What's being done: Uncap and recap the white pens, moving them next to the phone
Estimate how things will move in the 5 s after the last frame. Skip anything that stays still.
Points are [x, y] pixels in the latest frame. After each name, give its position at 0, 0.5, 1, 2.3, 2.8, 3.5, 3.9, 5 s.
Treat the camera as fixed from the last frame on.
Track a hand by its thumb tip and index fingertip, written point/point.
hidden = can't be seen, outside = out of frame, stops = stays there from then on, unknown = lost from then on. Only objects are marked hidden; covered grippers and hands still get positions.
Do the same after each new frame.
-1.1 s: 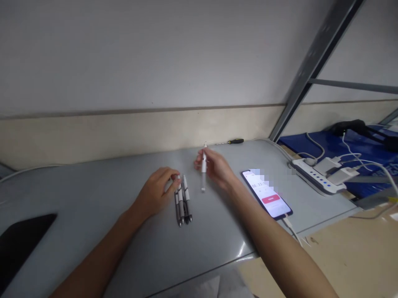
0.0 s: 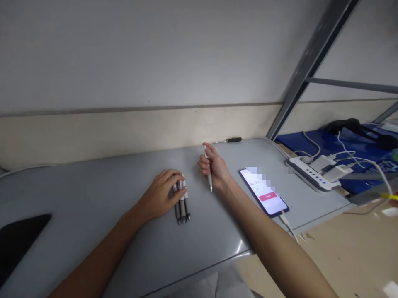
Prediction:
white pen with grey grip: [208, 169] [208, 169] [204, 173] [216, 195] hidden hidden [223, 184] [223, 184]
white pen with grey grip: [186, 197] [186, 197] [186, 197] [182, 200] [180, 196] [179, 196] [180, 200] [197, 193]
white pen with grey grip: [177, 205] [177, 205] [177, 205] [173, 208] [170, 209] [167, 207] [164, 211] [164, 213]
white pen with grey grip: [182, 202] [182, 202] [182, 202] [177, 203] [172, 204] [170, 203] [169, 206] [169, 209]
left hand: [184, 189]/[186, 183] [186, 191]/[186, 182] [185, 193]/[186, 182] [182, 196]/[183, 192] [176, 190]/[181, 183] [177, 190]/[179, 180] stops
right hand: [205, 149]/[205, 147] [204, 149]/[205, 149] [198, 150]/[197, 153] [210, 175]/[208, 173] [220, 174]/[214, 172] [193, 176]/[189, 168] [180, 184]/[179, 179] [192, 176]/[188, 163]

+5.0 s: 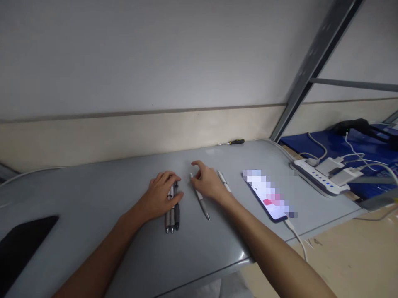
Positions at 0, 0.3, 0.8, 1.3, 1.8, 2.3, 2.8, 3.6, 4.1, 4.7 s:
white pen with grey grip: [200, 196] [194, 190] [194, 184] [191, 180] [195, 175] [195, 175] [195, 175] [195, 173] [187, 173] [182, 174]
black pen: [176, 208] [175, 209] [172, 210] [184, 207] [182, 210] [178, 212] [166, 216] stops
white pen with grey grip: [167, 215] [165, 217] [162, 220] [162, 221] [162, 222] [162, 221] [156, 225] [153, 225] stops
white pen with grey grip: [172, 211] [170, 214] [167, 215] [167, 217] [167, 221] [170, 217] [161, 222] [159, 223] stops
left hand: [181, 193]/[182, 183] [177, 194]/[182, 185] [176, 194]/[183, 181] [177, 188]/[186, 181] [181, 195]/[185, 188] [177, 197]/[181, 184] [171, 198]/[180, 189] [175, 195]/[185, 180] [178, 179]/[179, 180] [166, 178]/[169, 185]
right hand: [194, 179]/[191, 165] [198, 173]/[191, 165] [199, 169]/[195, 159] [196, 163]/[201, 164] [201, 157]/[205, 160] [201, 157]/[206, 159] [201, 157]/[206, 160] [202, 157]/[206, 159] [194, 165]/[197, 169] [190, 172]/[195, 183]

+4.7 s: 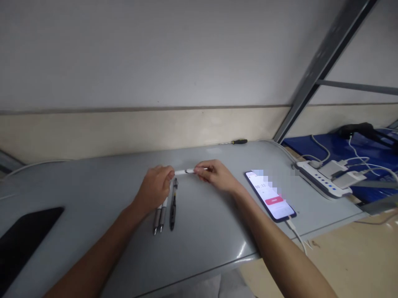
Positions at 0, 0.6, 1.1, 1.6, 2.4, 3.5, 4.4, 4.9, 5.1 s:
white pen with grey grip: [186, 171] [194, 175] [195, 176] [191, 176] [195, 177] [198, 170] [198, 171] [193, 176] [192, 177]
left hand: [170, 174]/[172, 182] [185, 180]/[186, 179] [184, 178]/[186, 183] [185, 179]/[184, 181] [187, 180]/[188, 181] [180, 176]/[186, 173] [182, 177]/[188, 174] [186, 180]/[187, 181] [186, 180]/[187, 181]
right hand: [194, 170]/[198, 181] [202, 171]/[203, 179] [202, 178]/[199, 174] [198, 178]/[195, 177] [203, 179]/[198, 176] [211, 169]/[206, 167] [208, 170]/[203, 169] [201, 177]/[198, 176] [198, 177]/[196, 176]

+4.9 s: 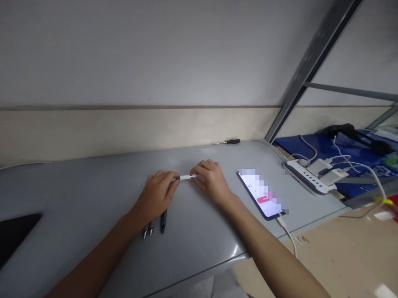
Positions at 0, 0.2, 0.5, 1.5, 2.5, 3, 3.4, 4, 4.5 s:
left hand: [178, 181]/[179, 182] [178, 181]/[180, 183] [179, 182]/[180, 182] [173, 177]/[178, 178] [174, 178]/[178, 176] [175, 180]/[180, 179] [174, 178]/[178, 178] [172, 177]/[173, 184] [170, 179]/[168, 188]
right hand: [194, 178]/[191, 176] [190, 178]/[188, 177] [189, 177]/[188, 180] [191, 175]/[193, 177] [193, 172]/[195, 171] [193, 170]/[200, 182] [191, 176]/[196, 172] [189, 177]/[191, 172] [190, 175]/[192, 180]

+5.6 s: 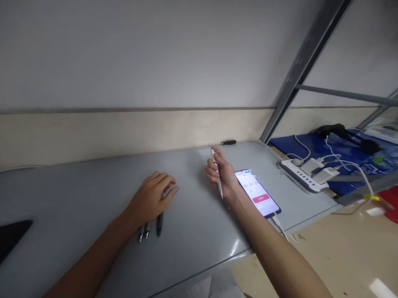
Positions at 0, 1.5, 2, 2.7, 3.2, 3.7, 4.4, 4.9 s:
white pen with grey grip: [218, 174] [208, 173] [209, 174] hidden hidden hidden hidden [213, 182]
black pen: [160, 217] [160, 217] [160, 215] [173, 203] [178, 177] [179, 179] [177, 179] [182, 191]
left hand: [177, 187]/[175, 189] [169, 188]/[168, 192] [173, 195]/[169, 198] [182, 191]/[176, 187] [172, 179]/[172, 178] [172, 183]/[176, 181] [166, 179]/[171, 182] [173, 192]/[189, 195]
right hand: [213, 154]/[213, 149] [207, 175]/[206, 170] [212, 179]/[206, 171] [187, 178]/[187, 178] [194, 169]/[197, 180] [191, 173]/[189, 183] [190, 178]/[190, 189] [186, 213]/[187, 209]

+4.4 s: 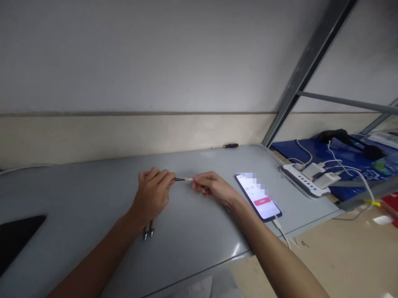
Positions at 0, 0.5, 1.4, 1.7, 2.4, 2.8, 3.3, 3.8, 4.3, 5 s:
black pen: [182, 179] [186, 190] [183, 186] [185, 185] [184, 184] [185, 185] [185, 185] [189, 180] [187, 175] [187, 174]
left hand: [170, 180]/[175, 182] [177, 192]/[192, 195] [176, 189]/[180, 194] [177, 187]/[181, 192] [178, 184]/[181, 189] [180, 186]/[181, 188] [180, 186]/[181, 191] [182, 188]/[188, 181] [174, 180]/[181, 178] [176, 180]/[184, 174]
right hand: [194, 179]/[193, 190] [189, 212]/[190, 209] [184, 190]/[185, 189] [188, 187]/[184, 185] [189, 186]/[189, 185] [190, 187]/[190, 186] [193, 187]/[192, 185] [201, 180]/[196, 180] [200, 175]/[200, 172] [200, 171]/[197, 168]

